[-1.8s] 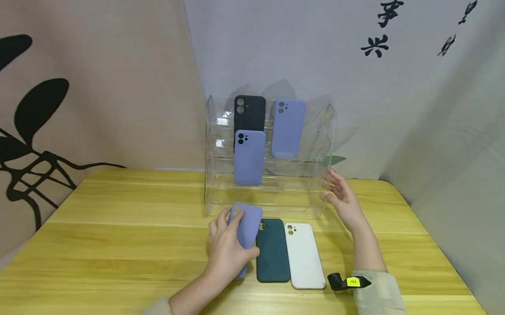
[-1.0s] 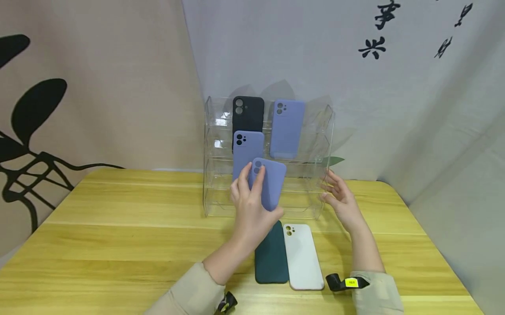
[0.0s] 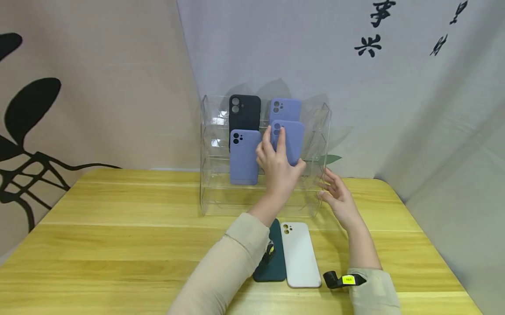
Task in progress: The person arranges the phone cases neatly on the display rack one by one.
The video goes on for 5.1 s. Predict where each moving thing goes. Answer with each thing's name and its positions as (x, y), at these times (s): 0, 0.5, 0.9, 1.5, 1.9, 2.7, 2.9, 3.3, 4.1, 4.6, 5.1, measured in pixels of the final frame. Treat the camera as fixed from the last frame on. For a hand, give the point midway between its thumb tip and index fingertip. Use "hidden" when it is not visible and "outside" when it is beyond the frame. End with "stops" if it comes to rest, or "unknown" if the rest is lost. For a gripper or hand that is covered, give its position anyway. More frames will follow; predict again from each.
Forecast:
lavender phone case: (285, 150) (284, 151) (284, 155) (282, 159) stops
left hand: (288, 143) (288, 145) (287, 148) (284, 152) (283, 153) (279, 181) (276, 191) (274, 210) (270, 233) stops

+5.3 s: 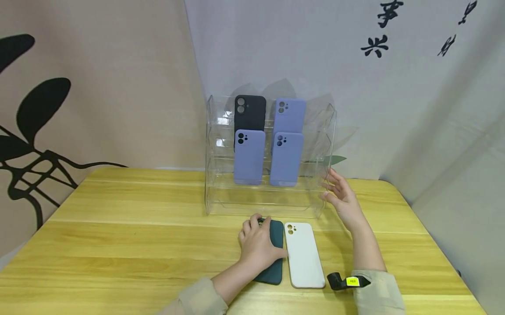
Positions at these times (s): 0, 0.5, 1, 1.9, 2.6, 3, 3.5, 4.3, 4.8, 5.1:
dark green phone case: (268, 251) (265, 253) (268, 243) (259, 196) (249, 178) (247, 180) (249, 177) (248, 184) stops
left hand: (274, 233) (275, 233) (277, 223) (263, 178) (251, 161) (249, 163) (252, 161) (249, 169) (250, 173) (254, 175)

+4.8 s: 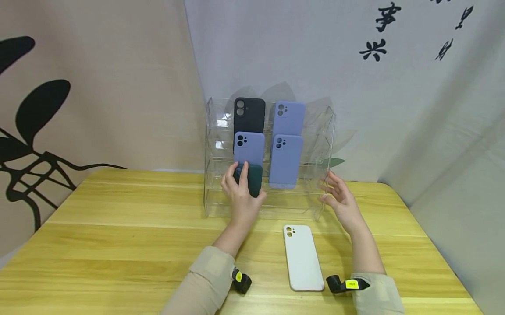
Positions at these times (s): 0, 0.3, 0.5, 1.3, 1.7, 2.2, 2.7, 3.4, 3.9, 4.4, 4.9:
white phone case: (303, 257) (303, 257) (303, 257) (303, 257) (303, 257) (304, 257) (299, 257) (295, 253) (296, 242) (294, 215) (288, 193)
left hand: (250, 175) (254, 176) (261, 181) (291, 224) (298, 230) (302, 232) (300, 237) (302, 229) (305, 221) (302, 197) (296, 175)

